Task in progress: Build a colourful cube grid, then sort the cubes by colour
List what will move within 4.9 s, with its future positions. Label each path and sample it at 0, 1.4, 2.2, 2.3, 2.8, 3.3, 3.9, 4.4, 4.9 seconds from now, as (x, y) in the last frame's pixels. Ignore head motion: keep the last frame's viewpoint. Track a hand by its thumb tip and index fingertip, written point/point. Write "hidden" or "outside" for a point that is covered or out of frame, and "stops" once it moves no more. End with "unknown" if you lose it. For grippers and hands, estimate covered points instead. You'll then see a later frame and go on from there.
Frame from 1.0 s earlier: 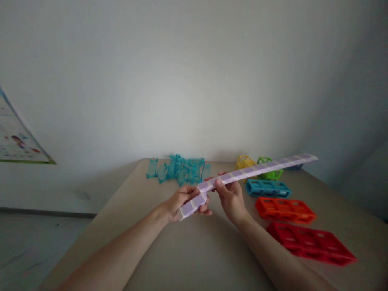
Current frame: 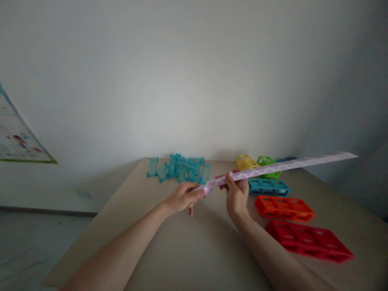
purple and white snake puzzle strip: (255, 172) (238, 170) (251, 169) (247, 170) (228, 174) (224, 182) (199, 106) (196, 147) (196, 155)
left hand: (205, 191)/(204, 198) (204, 190)/(205, 200) (202, 186)/(207, 195) (200, 183)/(209, 197) (203, 193)/(212, 215) (210, 200)/(214, 207) (213, 199)/(219, 209) (214, 205)/(217, 212) (213, 205)/(216, 210)
right hand: (228, 171)/(233, 173) (220, 172)/(222, 176) (226, 172)/(228, 174) (227, 172)/(229, 174) (226, 174)/(223, 166) (231, 168)/(228, 167) (201, 112)/(199, 114) (189, 144)/(189, 141) (242, 173)/(239, 170)

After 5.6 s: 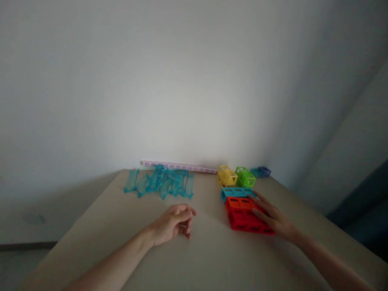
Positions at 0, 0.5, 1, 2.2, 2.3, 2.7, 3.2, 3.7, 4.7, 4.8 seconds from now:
row of red cubes: (250, 222) (207, 245) (210, 241) (166, 234) stops
row of orange cubes: (242, 205) (206, 220) (207, 219) hidden hidden (184, 241) stops
row of blue cubes: (238, 193) (206, 206) (205, 205) hidden hidden (203, 241) stops
yellow and green cube pair: hidden hidden hidden (182, 195) (180, 194) (168, 191) (171, 194) (171, 201) (185, 191) (190, 190)
yellow and green cube pair: hidden hidden hidden (179, 218) (175, 218) (165, 175) (168, 178) (170, 185) (175, 179) (176, 181)
block of yellow cubes: (227, 176) (227, 176) (227, 179) (199, 211) (199, 213) (221, 190) (223, 182) (220, 184) stops
block of green cubes: (245, 178) (245, 178) (244, 177) (198, 187) (197, 187) (206, 180) (230, 174) (230, 176) (229, 181) (229, 181)
left hand: (192, 212)/(195, 216) (199, 222)/(192, 199) (197, 228)/(197, 204) (187, 224)/(182, 188) (182, 220)/(181, 190) (154, 182)/(172, 175) (163, 183)/(168, 178) (169, 187)/(162, 173) (170, 190)/(171, 182) (174, 195)/(175, 185)
right hand: (253, 208)/(247, 196) (219, 226)/(217, 206) (227, 180)/(246, 169) (193, 222)/(195, 187) (196, 221)/(196, 187) (223, 184)/(212, 171) (215, 181)/(229, 170) (214, 187)/(211, 175) (191, 200)/(188, 194) (192, 199)/(188, 193)

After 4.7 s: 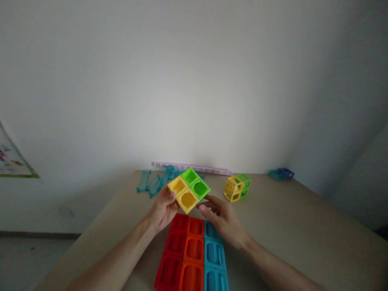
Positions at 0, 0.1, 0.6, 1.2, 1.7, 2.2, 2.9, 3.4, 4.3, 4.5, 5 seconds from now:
row of red cubes: (174, 247) (174, 247) (174, 247) (174, 247) (174, 247) (174, 247) (174, 247) (174, 247) (162, 253) (160, 258) (169, 239)
row of orange cubes: (195, 250) (195, 250) (195, 250) (195, 250) (195, 250) (195, 250) (195, 250) (195, 250) (186, 275) (187, 285) (183, 274)
yellow and green cube pair: (195, 195) (199, 194) (204, 202) (205, 201) (211, 205) (236, 220) (222, 219) (221, 219) stops
yellow and green cube pair: (184, 181) (185, 183) (187, 199) (187, 198) (188, 206) (186, 206) (180, 204) (180, 202) (179, 201) (182, 206) (182, 209)
left hand: (178, 194)/(180, 184) (183, 199)/(184, 188) (189, 203)/(192, 201) (184, 199)/(184, 205) (186, 202)/(193, 197) (184, 201)/(186, 196) (180, 199)/(184, 195) (180, 196)/(182, 194) (178, 194)/(181, 194) (183, 202)/(183, 198) (181, 198)/(195, 207)
right hand: (201, 205)/(198, 198) (202, 203)/(198, 196) (205, 203)/(201, 189) (209, 200)/(202, 188) (216, 203)/(206, 195) (240, 223)/(233, 214) (221, 227)/(214, 216) (206, 247)/(192, 228) outside/(168, 260) outside/(167, 264) (181, 275)/(173, 243)

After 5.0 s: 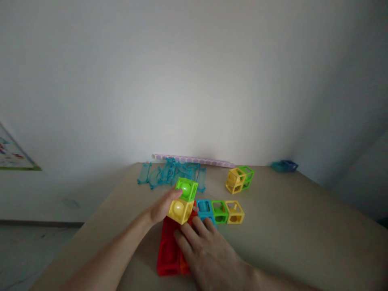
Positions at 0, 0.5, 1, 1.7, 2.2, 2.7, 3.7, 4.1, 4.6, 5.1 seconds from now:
row of red cubes: (169, 230) (160, 249) (206, 231) (208, 228) (209, 226) (206, 227) stops
row of orange cubes: (184, 263) (207, 253) (226, 244) (227, 233) (228, 226) (223, 222) stops
row of blue cubes: hidden (201, 229) (243, 223) (242, 225) (242, 226) (239, 221) stops
yellow and green cube pair: (183, 200) (183, 202) (183, 204) (175, 229) (184, 232) (180, 236) (179, 236) (179, 237) (179, 235) (179, 229)
red, orange and blue cube row: hidden hidden hidden hidden hidden (228, 248) (228, 249) (229, 266) (210, 268) (189, 258)
right hand: (182, 263)/(174, 234) (174, 267)/(171, 250) (229, 266)/(213, 237) (185, 230)/(166, 209) (215, 261)/(220, 223) (221, 253)/(217, 234) (220, 255)/(217, 258) (225, 274)/(228, 286) (200, 271)/(200, 278) (224, 206)/(222, 197)

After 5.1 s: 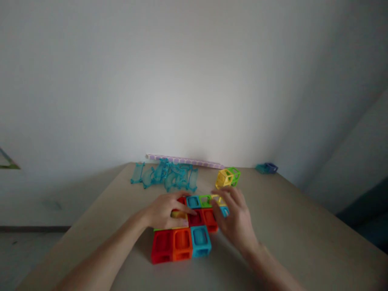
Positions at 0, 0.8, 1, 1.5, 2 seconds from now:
block of yellow cubes: (224, 179) (196, 217) (197, 213) (232, 248) (220, 246)
block of green cubes: (235, 176) (201, 192) (200, 189) (247, 239) (236, 242)
yellow and green cube pair: hidden (186, 205) (185, 203) (181, 190) (205, 225)
left hand: (188, 226)/(195, 214) (189, 232)/(189, 179) (188, 232)/(190, 183) (183, 210)/(183, 176) (212, 249)/(200, 203)
right hand: (213, 201)/(212, 193) (195, 229)/(205, 189) (198, 227)/(205, 185) (228, 243)/(237, 215) (230, 254)/(241, 225)

